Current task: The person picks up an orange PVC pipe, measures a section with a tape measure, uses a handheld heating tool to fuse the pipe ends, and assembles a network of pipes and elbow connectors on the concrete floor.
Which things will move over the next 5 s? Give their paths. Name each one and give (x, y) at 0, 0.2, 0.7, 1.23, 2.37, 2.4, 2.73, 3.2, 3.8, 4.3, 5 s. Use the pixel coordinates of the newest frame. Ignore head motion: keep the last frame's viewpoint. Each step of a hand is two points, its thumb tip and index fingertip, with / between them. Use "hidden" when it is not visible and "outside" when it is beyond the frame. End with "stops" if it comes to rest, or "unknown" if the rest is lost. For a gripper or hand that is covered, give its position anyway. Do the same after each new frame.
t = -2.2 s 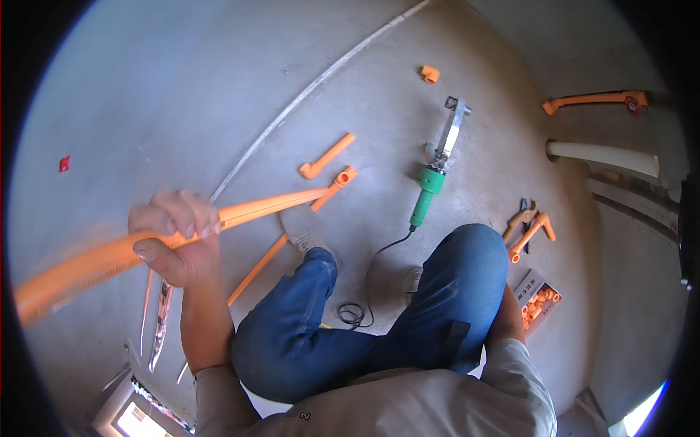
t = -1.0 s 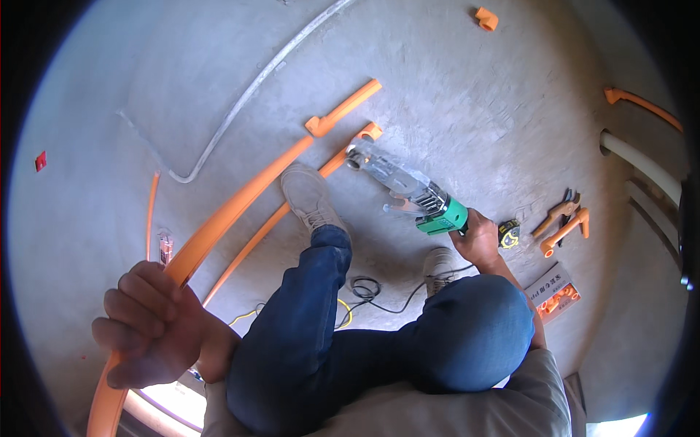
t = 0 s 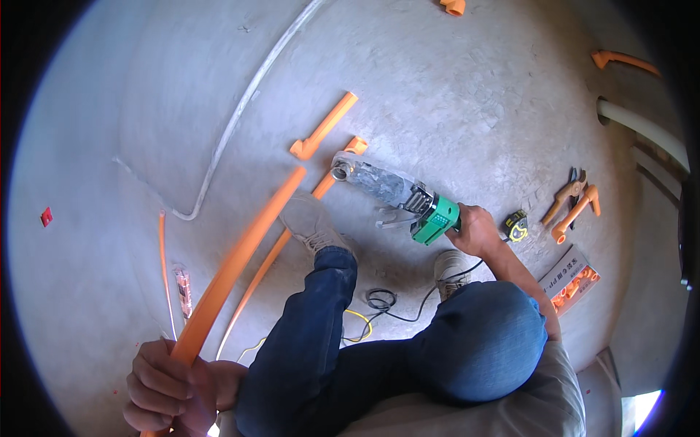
long orange pipe: (227, 274) (234, 284) (257, 302) (263, 312) (264, 309) (265, 309) (269, 304) (268, 292) (268, 290) (267, 292) (277, 289)
green pipe welding tool: (413, 201) (422, 203) (439, 213) (456, 219) (438, 200) (439, 200) (440, 197) (428, 192) stops
left hand: outside/(170, 415) outside unknown

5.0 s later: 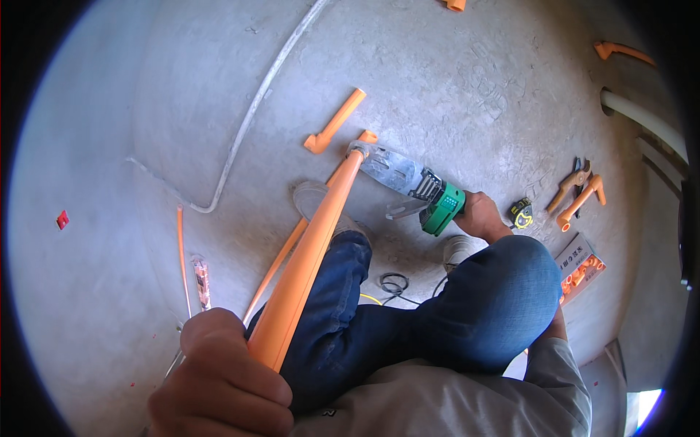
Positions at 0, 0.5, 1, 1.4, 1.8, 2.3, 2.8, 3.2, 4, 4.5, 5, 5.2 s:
long orange pipe: (302, 271) (299, 265) (306, 264) (309, 266) (311, 265) (311, 266) (315, 263) (315, 262) (318, 257) (337, 293) (319, 398) (277, 426)
green pipe welding tool: (424, 187) (424, 187) (424, 186) (424, 185) (424, 185) (423, 185) (424, 185) (424, 185) (422, 185) (416, 181) (416, 173) (414, 167)
left hand: outside outside outside outside outside outside outside outside outside outside outside/(264, 425) outside/(258, 420)
right hand: (457, 209)/(462, 201) (457, 207)/(461, 200) (459, 207)/(462, 199) (458, 206)/(461, 197) (457, 207)/(461, 197) (457, 206)/(460, 196) (458, 206)/(461, 196) (457, 205)/(460, 196) (456, 206)/(460, 197) (451, 204)/(457, 195) (454, 187)/(456, 181) (452, 181)/(454, 175)

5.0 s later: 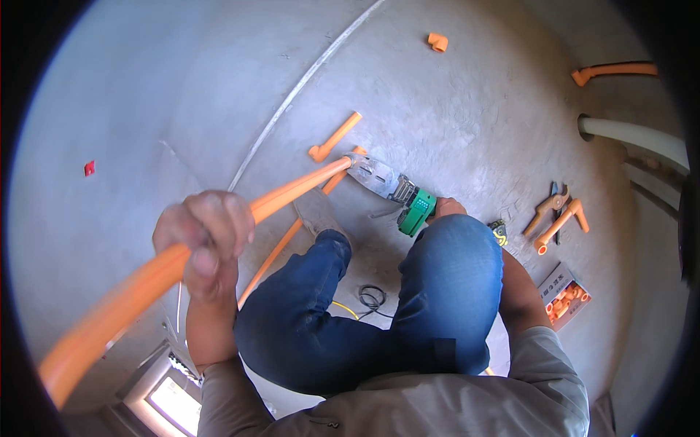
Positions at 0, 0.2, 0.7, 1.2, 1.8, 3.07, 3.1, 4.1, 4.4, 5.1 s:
long orange pipe: (246, 215) (211, 242) (219, 236) (260, 191) (267, 182) (279, 181) (280, 181) (279, 178) (282, 176) (281, 182)
left hand: (203, 266)/(203, 244) (201, 247)/(200, 245) (206, 267)/(202, 252) (226, 257)/(229, 252) (236, 258)/(235, 248) (263, 246)/(243, 248) (263, 246)/(243, 248) (260, 249)/(246, 247) (257, 247)/(245, 247) (253, 246)/(234, 252)

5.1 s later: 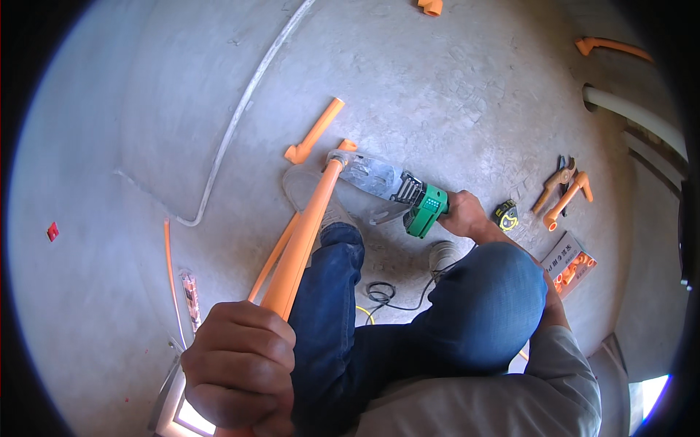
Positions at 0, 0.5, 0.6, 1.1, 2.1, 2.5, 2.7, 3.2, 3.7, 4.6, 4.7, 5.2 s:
long orange pipe: (288, 275) (292, 273) (288, 281) (241, 341) (230, 324) (257, 287) (273, 278) (276, 272) (263, 287) (289, 273) stops
green pipe welding tool: (406, 191) (406, 190) (405, 193) (412, 180) (520, 90) (518, 92) (530, 95) stops
left hand: (300, 406)/(265, 393) (310, 420)/(275, 401) outside outside (181, 432)/(195, 404) (201, 393)/(217, 384) (215, 382)/(221, 379) (217, 381)/(222, 375) (244, 384)/(231, 371) (293, 391)/(268, 378) (298, 397)/(269, 377) (292, 415)/(272, 374)
right hand: (440, 212)/(445, 204) (441, 211)/(447, 204) (439, 212)/(445, 203) (453, 209)/(460, 200) (508, 132)/(524, 135) (501, 131)/(518, 134) (512, 129)/(524, 135) (502, 126)/(511, 135) (514, 150)/(531, 141) (332, 210)/(316, 196) stops

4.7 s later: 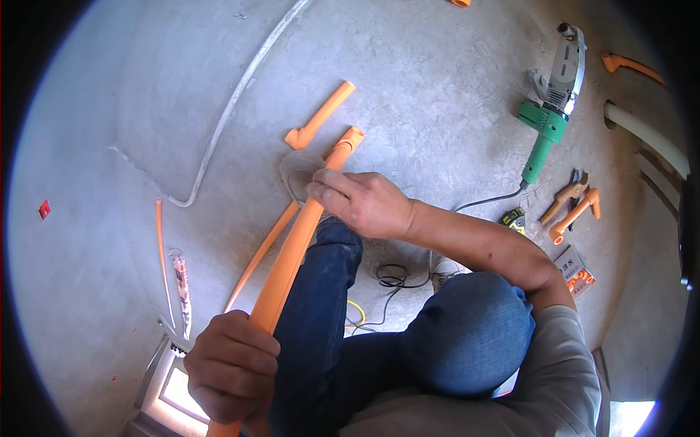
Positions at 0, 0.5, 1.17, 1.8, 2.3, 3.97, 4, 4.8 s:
long orange pipe: (281, 275) (282, 274) (284, 279) (297, 268) (304, 265) (129, 332) (116, 325) outside
long orange pipe with tee fitting: (260, 252) (260, 252) (260, 252) (260, 252) (260, 252) (260, 252) (260, 252) (276, 221)
left hand: (286, 419)/(255, 392) outside/(257, 389) (298, 433)/(270, 384) (311, 397)/(279, 377) (326, 418)/(288, 375) (306, 275)/(298, 253) (307, 269)/(300, 242) (338, 188)/(322, 169)
right hand: (333, 203)/(317, 187) (336, 199)/(321, 185) (337, 198)/(325, 179) (344, 190)/(328, 172) (348, 188)/(333, 170) outside/(117, 416) outside/(127, 423) unknown

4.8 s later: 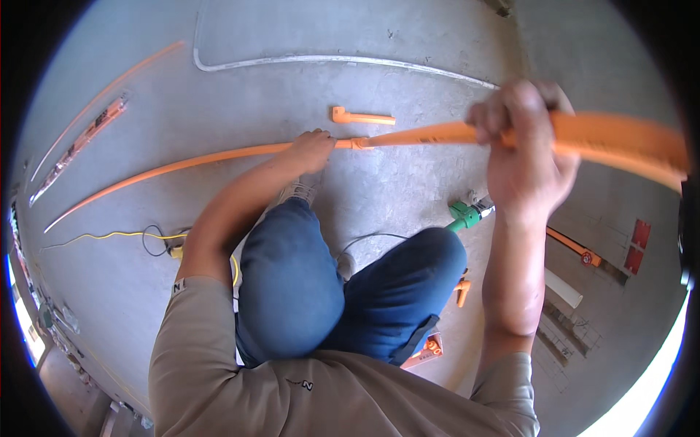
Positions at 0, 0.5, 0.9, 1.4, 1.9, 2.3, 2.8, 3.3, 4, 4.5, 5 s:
long orange pipe: (476, 132) (414, 118) (423, 137) (408, 115) (408, 112) (416, 124) (409, 119) (413, 127) (413, 89) (385, 63) (391, 57)
long orange pipe with tee fitting: (219, 156) (226, 155) (233, 154) (235, 153) (237, 153) (239, 152) (237, 153) (237, 153) (231, 155) stops
left hand: (327, 162)/(328, 143) (351, 153)/(354, 138) (356, 153)/(359, 141) (355, 152)/(359, 142) (355, 153)/(361, 141) (356, 152)/(362, 140) (354, 153)/(358, 141) (356, 152)/(360, 140) (350, 150)/(351, 142) (343, 151)/(345, 140) (350, 151)/(352, 138)
right hand: (516, 89)/(510, 100) (535, 94)/(520, 134) (556, 124)/(549, 177) (440, 135)/(495, 130) (464, 115)/(497, 137) (518, 103)/(518, 153) (493, 110)/(507, 145) (515, 108)/(521, 165) (482, 52)/(481, 72) outside outside

